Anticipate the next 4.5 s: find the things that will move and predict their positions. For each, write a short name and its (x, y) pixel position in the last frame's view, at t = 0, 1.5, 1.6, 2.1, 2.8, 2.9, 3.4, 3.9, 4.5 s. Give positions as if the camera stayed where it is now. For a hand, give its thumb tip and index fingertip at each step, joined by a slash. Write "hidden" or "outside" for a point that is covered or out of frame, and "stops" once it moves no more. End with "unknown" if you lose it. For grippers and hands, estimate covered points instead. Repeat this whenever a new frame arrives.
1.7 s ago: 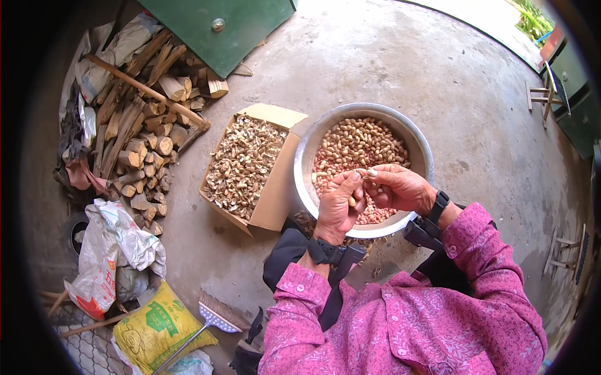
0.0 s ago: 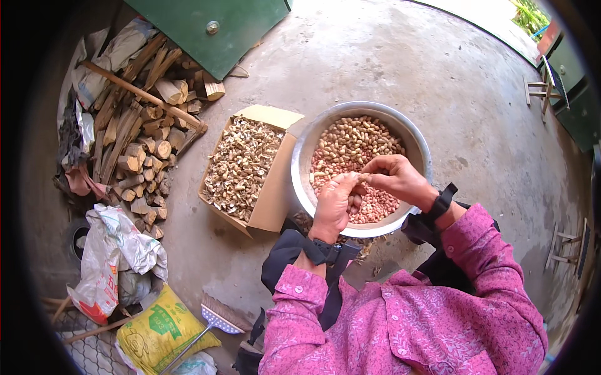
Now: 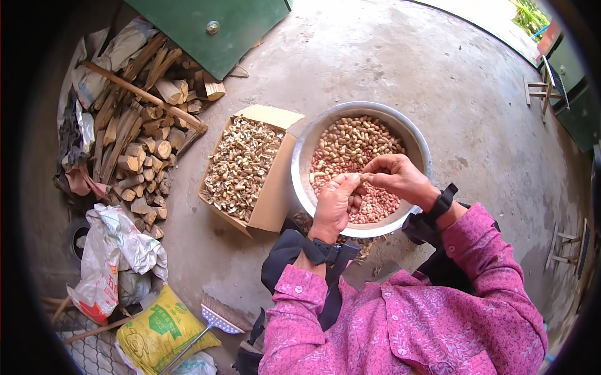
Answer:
left hand: (354, 174)/(361, 178) (364, 189)/(365, 187) (362, 185)/(362, 184) (366, 183)/(366, 186) (357, 174)/(362, 181) (357, 173)/(362, 180) (355, 174)/(358, 178) (350, 169)/(356, 174) (353, 170)/(358, 175)
right hand: (368, 180)/(366, 178) (367, 185)/(375, 194) (368, 178)/(371, 188) (367, 176)/(372, 183) (372, 172)/(374, 180) (372, 171)/(374, 179) (370, 170)/(375, 177) (372, 168)/(382, 178) (373, 175)/(376, 178)

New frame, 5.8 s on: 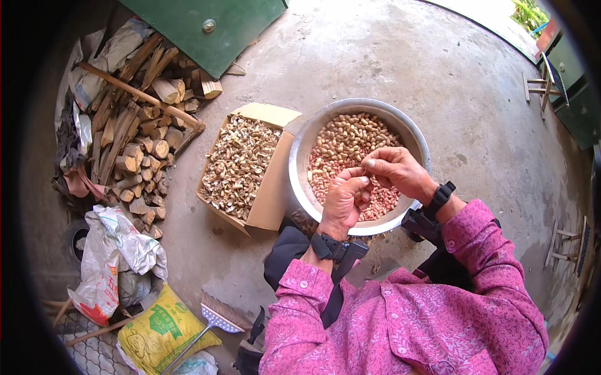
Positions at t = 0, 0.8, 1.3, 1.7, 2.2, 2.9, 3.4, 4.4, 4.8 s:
peanut pod: hidden (357, 183) (366, 173) (362, 176) (365, 185) (363, 189) (365, 178) stops
left hand: (364, 173)/(364, 170) (333, 162)/(351, 165) (363, 176)/(363, 169) (359, 177)/(362, 174) (368, 191)/(369, 190) (370, 196)/(371, 197) (366, 181)/(367, 185) (355, 179)/(361, 175) (351, 176)/(348, 168)
right hand: (371, 163)/(365, 166) (364, 191)/(367, 186) (371, 166)/(375, 172) (368, 171)/(370, 178) (366, 176)/(371, 183) (364, 185)/(377, 189) (364, 173)/(379, 179) (376, 164)/(376, 187) (375, 173)/(367, 184)

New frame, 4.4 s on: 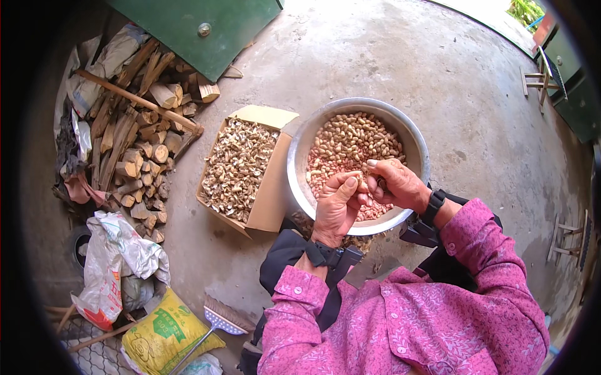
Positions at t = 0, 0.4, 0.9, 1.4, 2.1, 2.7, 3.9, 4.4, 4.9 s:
handful of peanut shells: hidden hidden hidden (355, 216) (342, 205) (331, 200) (336, 206) (276, 244) hidden
left hand: (352, 180)/(358, 175) (348, 176)/(345, 168) (352, 182)/(355, 179) (349, 203)/(353, 200) (339, 192)/(340, 193) (328, 188)/(325, 189) (320, 197)/(336, 208) (265, 228)/(274, 233) (193, 224)/(210, 229)
right hand: (372, 163)/(374, 186) (372, 173)/(364, 184) (361, 192)/(369, 190) (367, 215)/(370, 207) (380, 195)/(382, 189) (378, 194)/(377, 181) (370, 180)/(330, 186) (392, 151)/(358, 164) (375, 152)/(347, 170)

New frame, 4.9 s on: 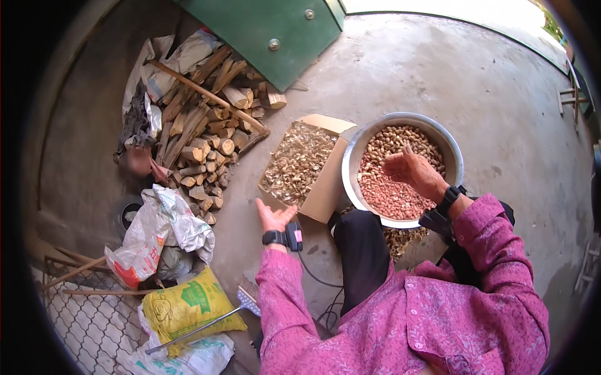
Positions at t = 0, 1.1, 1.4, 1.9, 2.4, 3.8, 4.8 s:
left hand: (254, 199)/(266, 210) (332, 162)/(360, 168) (325, 162)/(352, 164) (313, 173)/(339, 173) (309, 174)/(335, 174) (308, 173)/(333, 172) (310, 164)/(335, 163)
right hand: (406, 145)/(387, 161) (429, 180)/(435, 184) (431, 203)/(431, 200) (418, 209)/(422, 207) (417, 207)/(420, 205) (410, 208)/(412, 206) (426, 209)/(429, 209)

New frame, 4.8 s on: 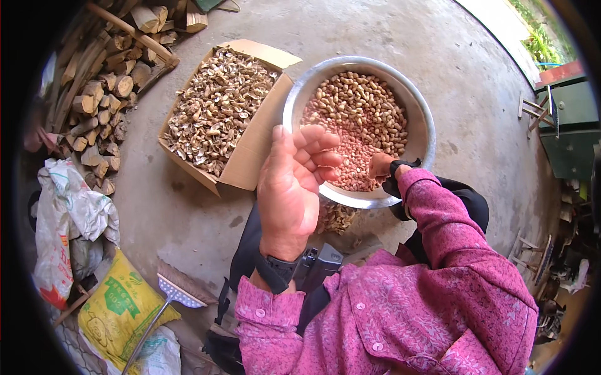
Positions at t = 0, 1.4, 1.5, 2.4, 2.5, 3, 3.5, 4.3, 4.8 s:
handful of unshelled peanuts: hidden (389, 148) (388, 146) (382, 117) (394, 105) (377, 116) (375, 132) (354, 144) (363, 148)
left hand: (269, 128)/(316, 130) (261, 139)/(305, 140) (260, 138)/(304, 140) (315, 104)/(349, 113) (328, 101)/(361, 108) (370, 103)/(384, 103) (362, 103)/(377, 107) (358, 112)/(357, 109) (369, 124)/(369, 118)
right hand: (373, 173)/(376, 173) (379, 150)/(396, 148) (375, 148)/(393, 147) (378, 105)/(377, 110) (391, 96)/(386, 102) (375, 119)/(369, 102) (428, 77)/(392, 85) (399, 114)/(379, 88) (386, 114)/(364, 106)

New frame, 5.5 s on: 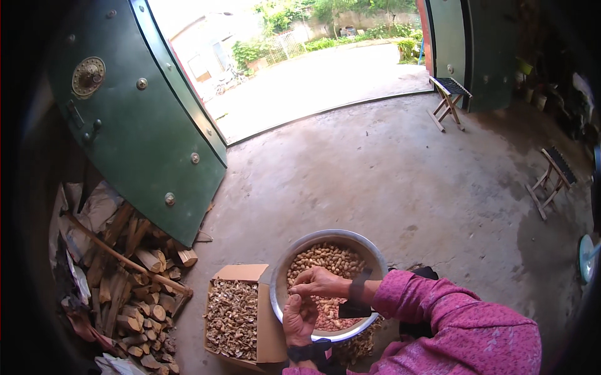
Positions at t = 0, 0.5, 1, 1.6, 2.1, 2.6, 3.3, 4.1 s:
right hand: (294, 289)/(297, 290) (291, 292)/(290, 302) (287, 298)/(292, 301) (288, 283)/(294, 293) (294, 285)/(300, 287) (298, 282)/(304, 289) (300, 281)/(304, 289) (297, 298)/(295, 292)

